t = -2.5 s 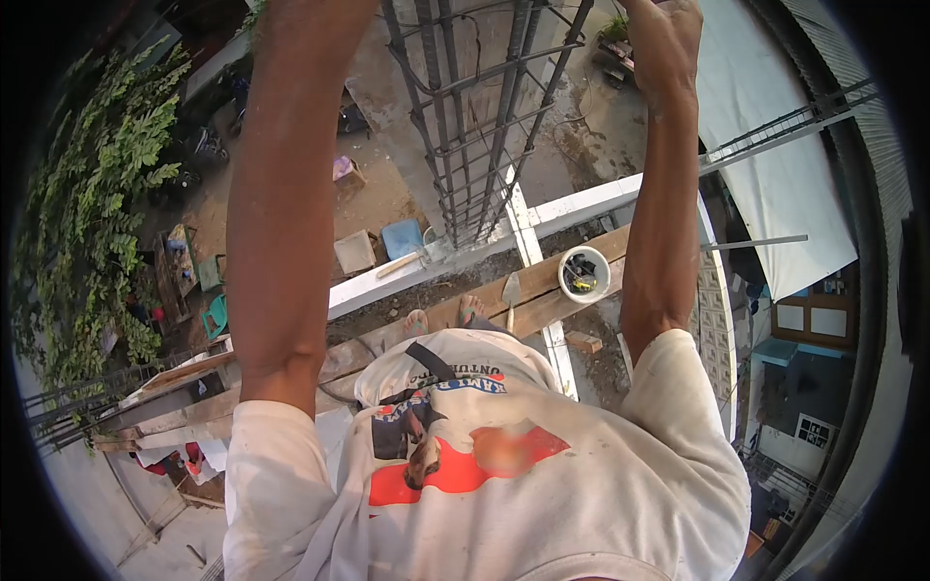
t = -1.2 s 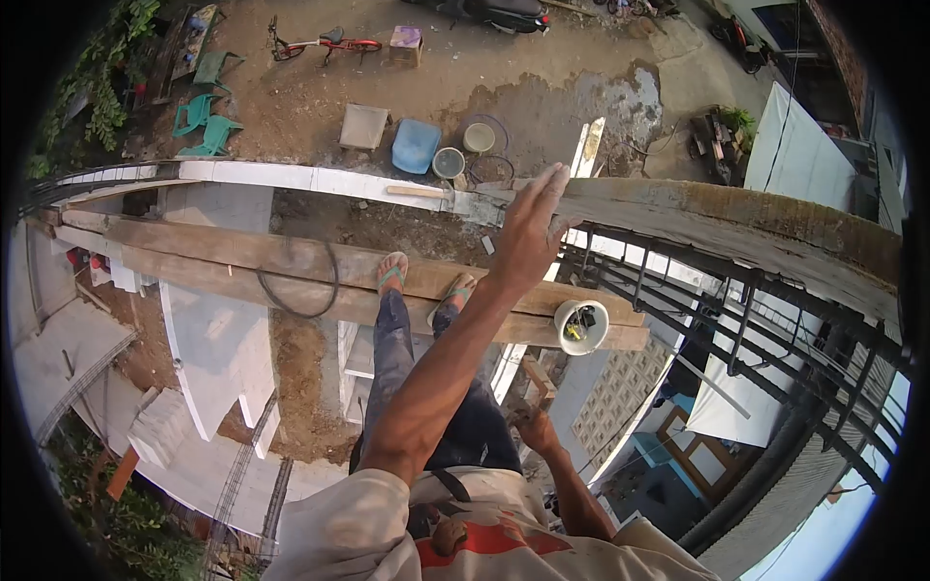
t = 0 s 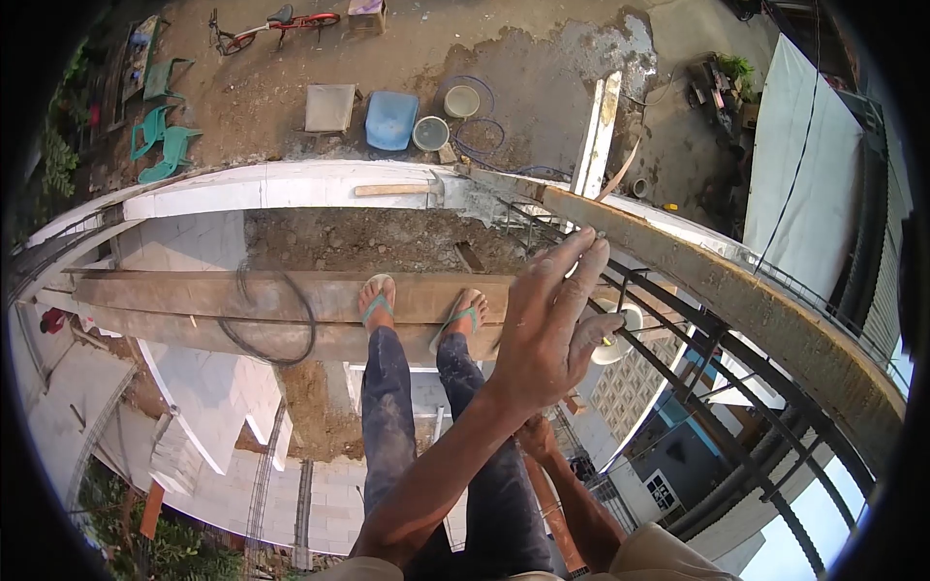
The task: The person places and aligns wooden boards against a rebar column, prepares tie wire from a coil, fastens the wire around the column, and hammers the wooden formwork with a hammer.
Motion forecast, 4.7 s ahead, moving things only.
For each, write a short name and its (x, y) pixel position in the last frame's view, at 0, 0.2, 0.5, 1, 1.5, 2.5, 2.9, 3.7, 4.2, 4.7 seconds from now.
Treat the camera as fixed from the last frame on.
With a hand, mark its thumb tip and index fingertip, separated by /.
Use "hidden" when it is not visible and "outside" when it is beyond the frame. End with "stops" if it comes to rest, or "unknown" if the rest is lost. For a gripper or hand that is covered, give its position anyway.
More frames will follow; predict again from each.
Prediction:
claw hammer with wooden handle: (398, 189) (398, 189) (398, 189) (398, 189) (398, 189) (398, 189) (405, 185) (412, 197) (462, 230) (455, 232)
left hand: (609, 324)/(595, 252) (440, 329)/(430, 300) (369, 313)/(364, 296) (380, 220)/(378, 197) (377, 210)/(378, 188) (375, 214)/(372, 192) (381, 213)/(380, 188) (389, 223)/(386, 208) (426, 267)/(431, 263) (336, 231)/(325, 216)
right hand: (514, 417)/(512, 411) (517, 382)/(514, 376) (511, 351)/(515, 342) (486, 324)/(490, 326) (553, 330)/(553, 336) (571, 337)/(578, 335) (567, 339)/(579, 334) (475, 281)/(481, 268) (432, 243)/(426, 247) (421, 251)/(427, 252)

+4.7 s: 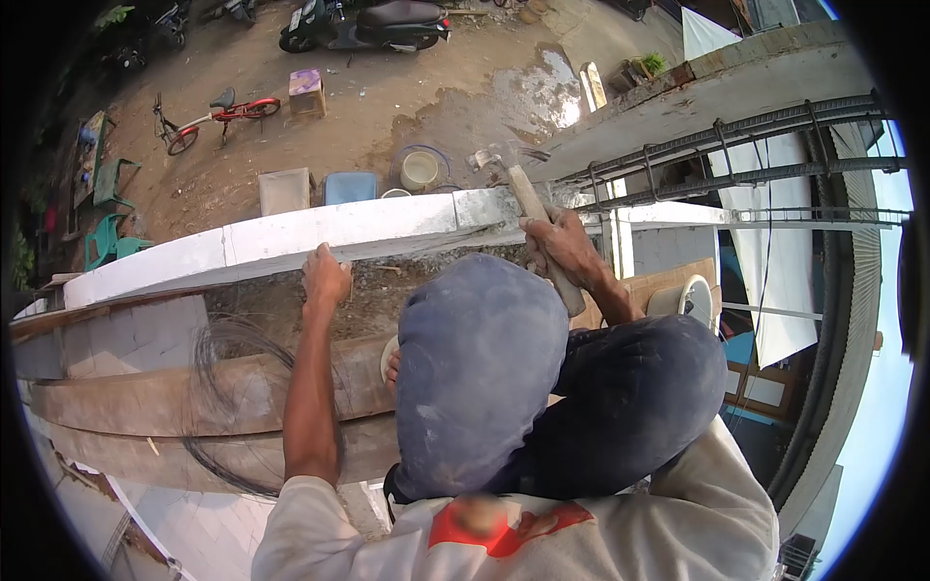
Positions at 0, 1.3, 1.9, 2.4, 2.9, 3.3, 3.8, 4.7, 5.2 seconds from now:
claw hammer with wooden handle: (535, 215) (487, 126) (476, 131) (478, 135) (498, 132) (506, 140) (500, 137) (487, 148) (487, 144)
long wooden formwork board: (690, 109) (690, 109) (690, 109) (624, 137) (630, 138) (636, 135) stops
left hand: (346, 264)/(325, 247) (342, 227)/(300, 203) (420, 181)/(409, 143) (552, 161)/(546, 138) (550, 161)/(541, 137) (551, 154)/(540, 137) (552, 151)/(538, 136) (549, 138)/(538, 135) (550, 149)/(537, 139)
right hand: (524, 221)/(527, 227) (500, 128)/(496, 129) (493, 132)/(490, 133) (496, 134)/(493, 138) (506, 133)/(506, 137) (509, 131)/(515, 136) (508, 134)/(512, 138) (501, 134)/(502, 138) (504, 140)/(502, 144)

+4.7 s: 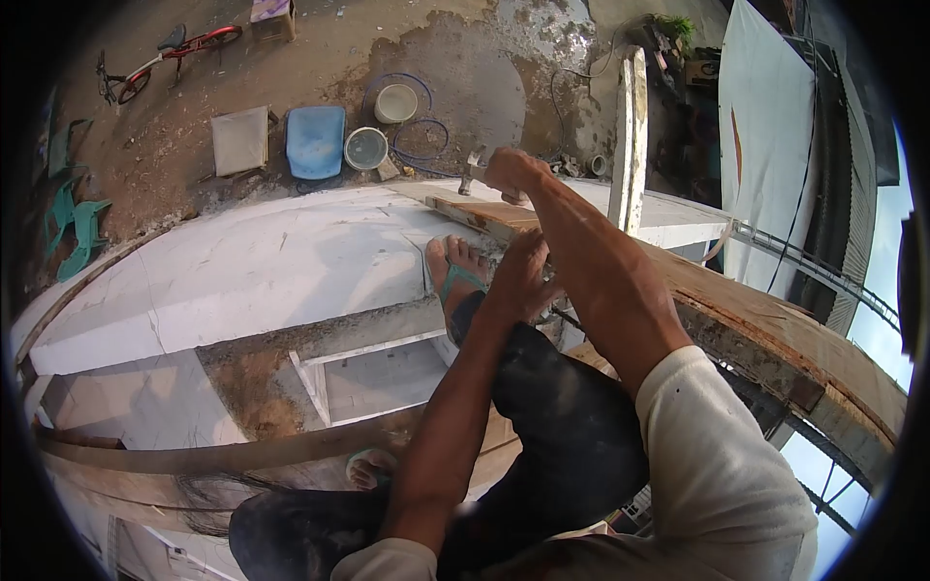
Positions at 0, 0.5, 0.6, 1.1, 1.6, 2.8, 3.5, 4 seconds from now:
claw hammer with wooden handle: (480, 170) (478, 168) (463, 149) (356, 164) (400, 377) (564, 431) (599, 406) (602, 405)
long wooden formwork board: (705, 308) (700, 309) (698, 307) (763, 363) stops
left hand: (579, 271)/(562, 230) (573, 276)/(558, 233) (567, 276)/(552, 233) (274, 266)/(261, 232) (274, 324)/(248, 282) (333, 337)/(305, 298) (613, 384)/(615, 331) (598, 455)/(589, 410)
right hand: (504, 179)/(503, 178) (506, 193)/(502, 191) (480, 182)/(484, 179) (433, 304)/(435, 244) (461, 403)/(472, 371) (569, 467)/(571, 452) (587, 435)/(590, 427) (585, 427)/(589, 427)

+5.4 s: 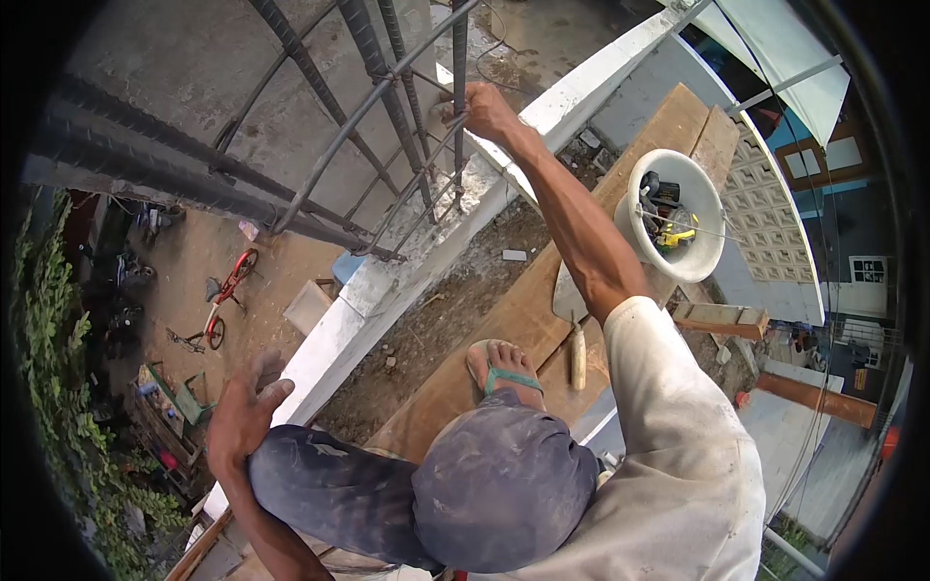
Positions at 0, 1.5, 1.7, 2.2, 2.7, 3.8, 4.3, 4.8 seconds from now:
single strand of tie wire: hidden hidden hidden hidden (309, 472) (224, 438) (255, 456) (318, 498)
left hand: (287, 387)/(273, 355) outside (371, 566)/(352, 567) (378, 570)/(373, 564) (353, 545)/(342, 548) (357, 535)/(340, 545) stops
right hand: (440, 116)/(436, 103) (307, 410)/(303, 404) (280, 439)/(278, 431) (321, 484)/(324, 472) (281, 457)/(298, 453) (176, 406)/(176, 405) (227, 436)/(232, 436) (313, 485)/(323, 493)

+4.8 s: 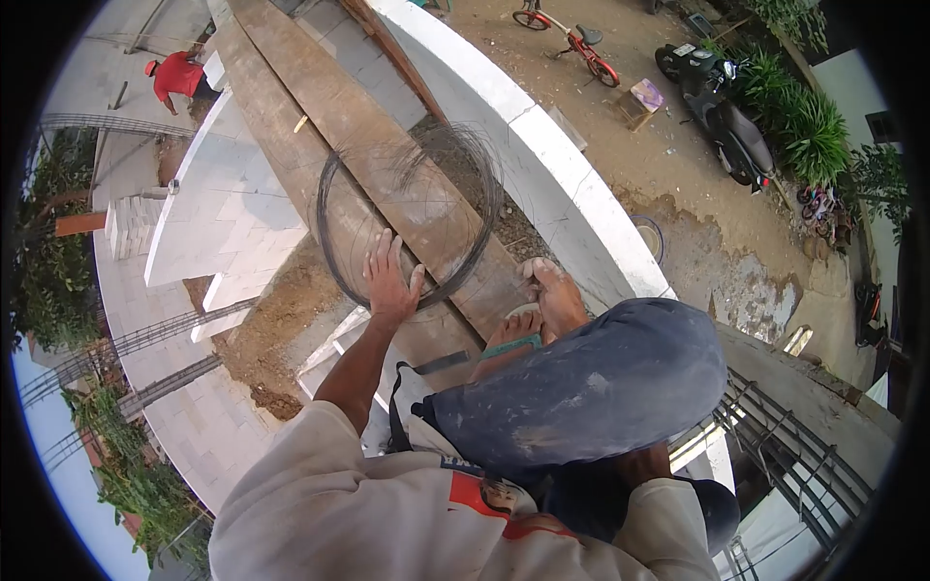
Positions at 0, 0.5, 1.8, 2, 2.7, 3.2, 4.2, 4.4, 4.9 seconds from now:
coil of tie wire: (408, 218) (411, 214) (423, 204) (395, 187) (367, 181) (356, 180) (371, 173) stops
single strand of tie wire: (516, 254) (590, 232) (626, 246) (626, 267) (642, 251) (643, 240) (674, 203) (685, 202) (748, 264)
left hand: (417, 268)/(396, 237) (406, 272)/(397, 240) (353, 230)/(342, 239) (330, 240)/(320, 237) (311, 240)/(302, 239) (301, 237)/(293, 239) (310, 229)/(303, 239) (310, 241)/(309, 240) (390, 353)/(384, 351)
right hand: (543, 259)/(531, 271) (650, 223)/(638, 233) (717, 217)/(701, 219) (745, 225)/(730, 224) (840, 220)/(834, 215) unknown

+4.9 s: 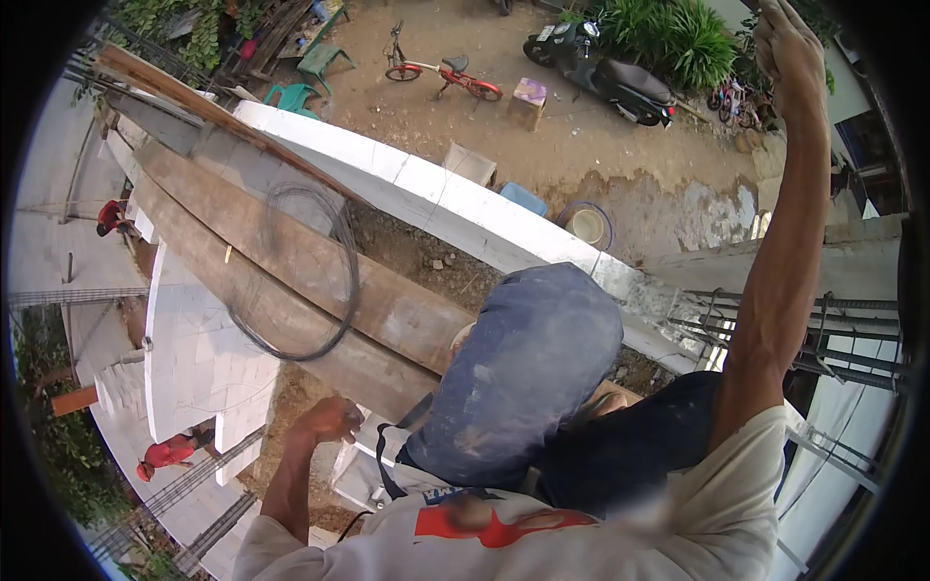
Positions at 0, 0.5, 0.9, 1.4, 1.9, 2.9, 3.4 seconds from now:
single strand of tie wire: (567, 189) (652, 100) (689, 144) (711, 155) (734, 169) (595, 98) (592, 205)
left hand: (357, 415)/(354, 416) (440, 155)/(435, 148) (474, 182)/(469, 177) (519, 248)/(519, 242) (502, 200)/(507, 197) (386, 160)/(395, 148) (399, 307)/(397, 294)

